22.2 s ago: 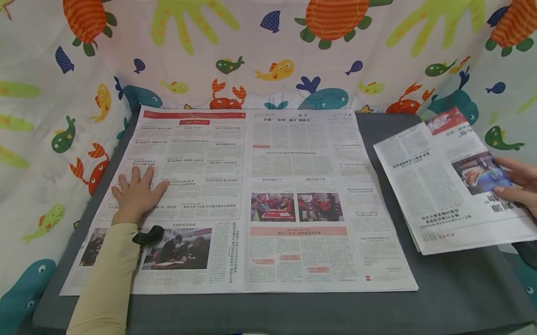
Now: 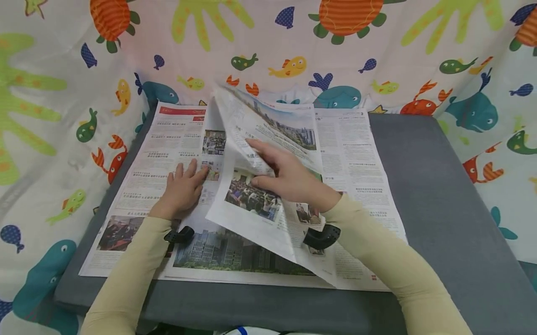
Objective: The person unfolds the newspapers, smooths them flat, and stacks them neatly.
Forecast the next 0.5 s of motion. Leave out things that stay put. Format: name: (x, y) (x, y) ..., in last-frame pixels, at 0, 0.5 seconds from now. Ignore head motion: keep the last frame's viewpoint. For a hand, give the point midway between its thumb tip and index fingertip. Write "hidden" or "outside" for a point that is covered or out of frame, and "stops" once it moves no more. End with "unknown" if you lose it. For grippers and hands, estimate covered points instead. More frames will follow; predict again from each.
newspaper with city skyline photo: (264, 181) (301, 181)
right hand: (252, 159) (366, 128)

